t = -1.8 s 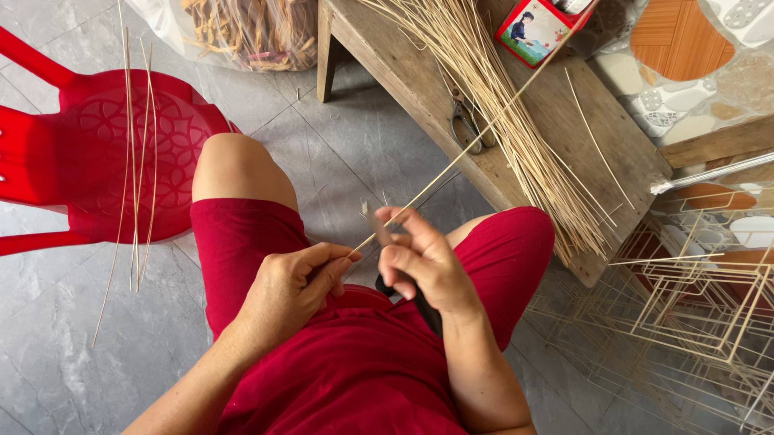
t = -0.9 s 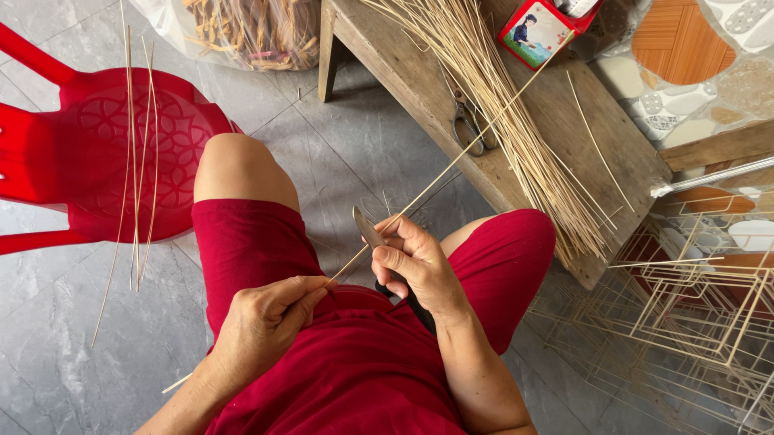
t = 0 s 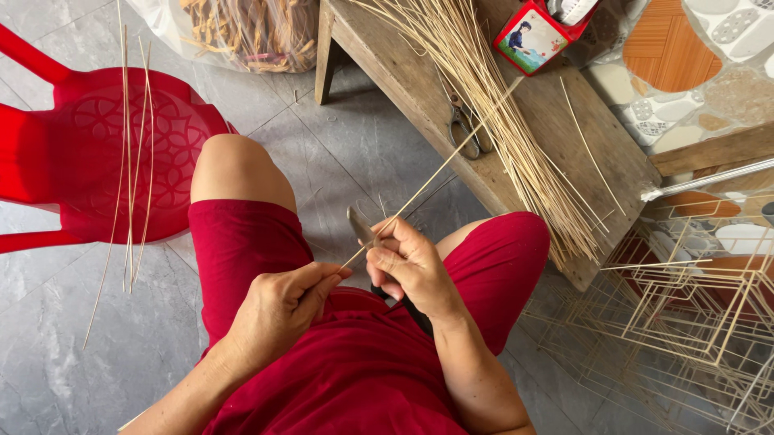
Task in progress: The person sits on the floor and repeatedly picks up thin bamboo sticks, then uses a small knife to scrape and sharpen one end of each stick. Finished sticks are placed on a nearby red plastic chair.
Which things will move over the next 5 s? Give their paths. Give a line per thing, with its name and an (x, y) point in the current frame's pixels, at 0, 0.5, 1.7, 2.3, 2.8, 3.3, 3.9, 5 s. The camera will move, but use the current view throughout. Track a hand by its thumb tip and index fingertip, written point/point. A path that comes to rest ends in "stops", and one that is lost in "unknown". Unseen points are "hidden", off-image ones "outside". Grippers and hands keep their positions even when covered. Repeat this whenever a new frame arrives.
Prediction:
small black-handled knife: (386, 266) (427, 246) (420, 243) (431, 242) (412, 253) (430, 241) (426, 241) (517, 158)
thin bamboo stick: (339, 269) (311, 291) (292, 299) (268, 286) (331, 275) (98, 226) (95, 145) hidden
left hand: (335, 279)/(343, 271) (303, 303)/(314, 290) (294, 305)/(303, 292) (275, 285)/(289, 279) (347, 266)/(353, 258) (94, 213)/(105, 199) (99, 149)/(95, 143) (329, 126)/(335, 119)
right hand: (374, 250)/(370, 245) (417, 217)/(409, 214) (410, 211)/(401, 212) (421, 198)/(409, 195) (400, 229)/(381, 203) (426, 197)/(411, 184) (420, 199)/(408, 188) (524, 121)/(522, 113)

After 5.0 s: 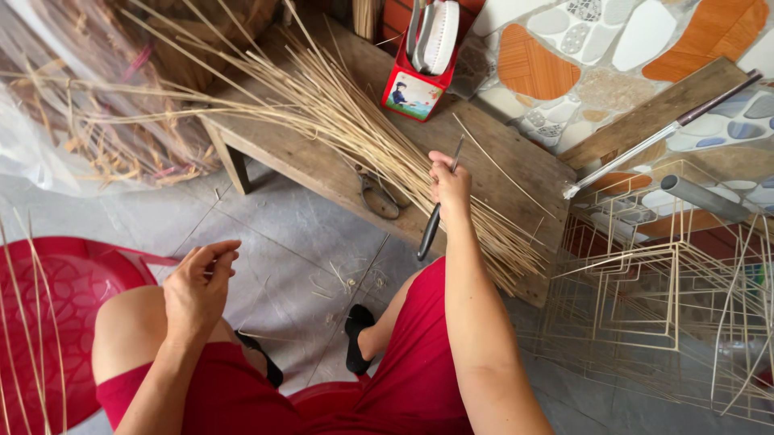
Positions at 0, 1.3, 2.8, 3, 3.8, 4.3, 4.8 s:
small black-handled knife: (440, 199) (539, 186) (354, 297) (409, 298) (379, 390) (350, 420) (368, 404)
thin bamboo stick: hidden (511, 171) (312, 292) (312, 357) (300, 383) (312, 411) (310, 428)
left hand: (230, 252)/(236, 241) (221, 247)/(226, 238) (272, 430)/(278, 385) outside/(254, 373) (290, 409)/(306, 392) outside/(311, 419) outside
right hand: (434, 164)/(430, 156) (537, 147)/(542, 141) (325, 274)/(327, 282) (397, 262)/(395, 268) (376, 356)/(337, 338) (329, 415)/(318, 389) (349, 393)/(341, 372)

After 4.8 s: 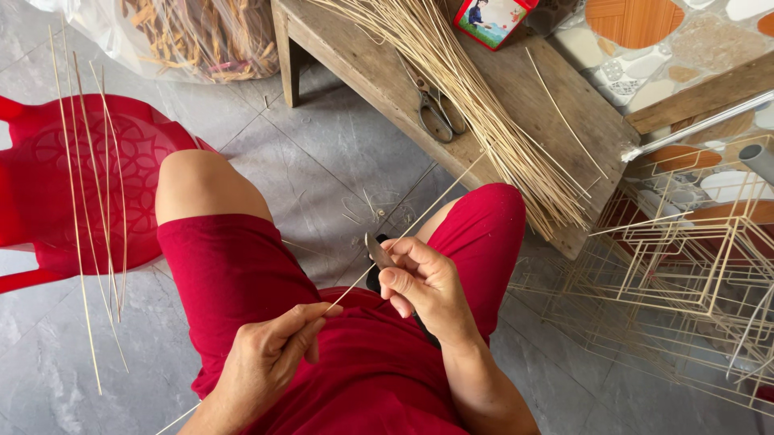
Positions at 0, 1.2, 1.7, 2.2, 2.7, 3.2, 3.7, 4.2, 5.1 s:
small black-handled knife: (399, 285) (466, 243) (423, 252) (369, 291) (377, 293) (397, 279) (378, 291) (426, 262) (400, 265)
thin bamboo stick: (339, 300) (293, 319) (269, 289) (317, 283) (320, 277) (336, 275) (372, 241) (385, 227) (392, 220)
left hand: (318, 324)/(335, 306) (260, 351)/(273, 325) (256, 312)/(273, 298) (300, 305)/(311, 289) (299, 304)/(312, 293) (321, 296)/(333, 286) (321, 296)/(330, 285) (310, 301)/(322, 289) (307, 304)/(320, 292)
right hand: (383, 270)/(377, 253) (464, 202)/(454, 196) (412, 206)/(412, 173) (349, 271)/(333, 254) (360, 275)/(345, 244) (384, 259)/(368, 232) (360, 276)/(348, 261) (413, 230)/(405, 198) (382, 243)/(372, 230)

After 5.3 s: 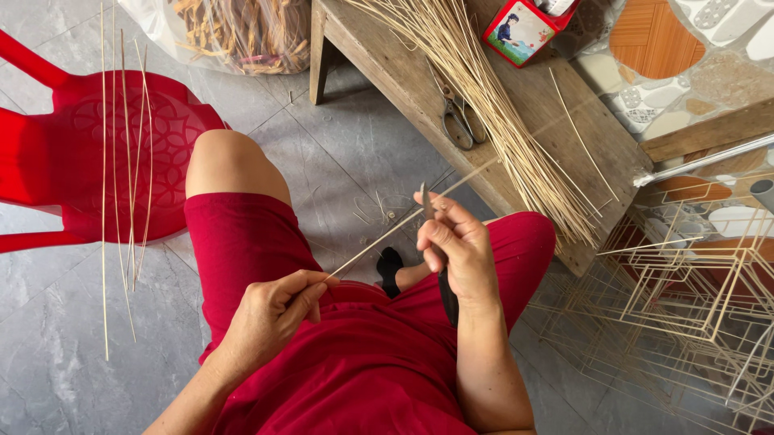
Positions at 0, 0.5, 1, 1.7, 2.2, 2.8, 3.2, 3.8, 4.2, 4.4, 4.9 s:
small black-handled knife: (438, 254) (410, 263) (418, 257) (432, 253) (386, 272) (392, 262) (428, 262) (426, 260) (420, 258) (429, 249) (509, 179)
thin bamboo stick: (423, 208) (428, 202) (416, 203) (411, 203) (392, 208) (395, 205) (408, 207) (97, 230) (90, 161) stops
left hand: (322, 286)/(335, 278) (332, 276)/(343, 268) (334, 279)/(341, 275) (319, 284)/(331, 284) (316, 289)/(328, 302) (317, 286)/(324, 261) (320, 290)/(327, 287) (88, 248)/(94, 249) (86, 263)/(92, 270) (93, 266)/(82, 257) (172, 177)/(176, 172)
right hand: (429, 220)/(420, 199) (395, 244)/(385, 228) (404, 226)/(394, 215) (420, 224)/(412, 203) (368, 256)/(357, 243) (375, 244)/(367, 234) (416, 222)/(408, 209) (412, 216)/(405, 209) (407, 215)/(399, 208) (416, 207)/(408, 202) (520, 132)/(512, 131)

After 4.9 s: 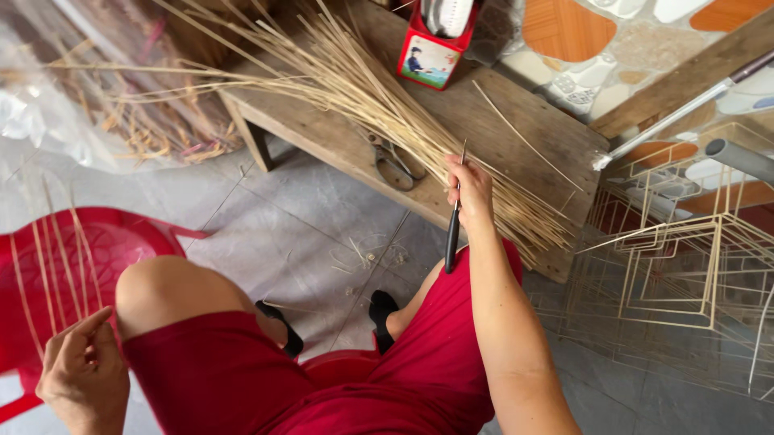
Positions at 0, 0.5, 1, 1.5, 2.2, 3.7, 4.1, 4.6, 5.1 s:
small black-handled knife: (457, 208) (462, 143) (480, 127) (447, 143) (394, 296) (324, 406) (340, 385) (350, 375) (330, 392)
thin bamboo stick: hidden hidden (448, 89) (408, 124) (252, 316) (276, 401) (269, 411) (265, 421) (255, 424)
left hand: (102, 326)/(105, 318) (269, 216)/(274, 204) (285, 207)/(292, 201) (288, 214)/(297, 204) (246, 323)/(258, 314) (271, 411)/(276, 394) (268, 418)/(278, 404) (260, 431)/(270, 415) (273, 414)/(281, 401)
right hand: (452, 159)/(446, 159) (450, 133)/(453, 133) (467, 117)/(470, 119) (418, 121)/(412, 112) (368, 261)/(352, 253) (296, 394)/(292, 370) (315, 366)/(309, 345) (322, 352)/(322, 345) (301, 375)/(302, 366)

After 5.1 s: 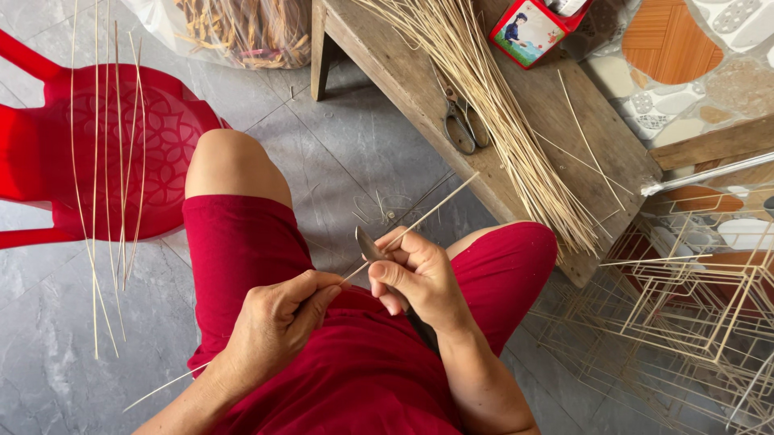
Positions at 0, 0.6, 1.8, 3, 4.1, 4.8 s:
small black-handled knife: (394, 288) (421, 264) (442, 243) (387, 281) (408, 276) (443, 260)
thin bamboo stick: (314, 297) (286, 315) (271, 294) (297, 306) (287, 315) (271, 297)
left hand: (334, 294)/(340, 286) (314, 304)/(319, 295) (298, 272)/(309, 263) (331, 284)/(338, 279) (314, 300)/(321, 293) (309, 268)/(319, 264)
right hand: (374, 263)/(371, 259) (404, 234)/(399, 234) (429, 191)/(424, 171) (367, 258)/(360, 249) (392, 245)/(382, 238) (440, 218)/(431, 186)

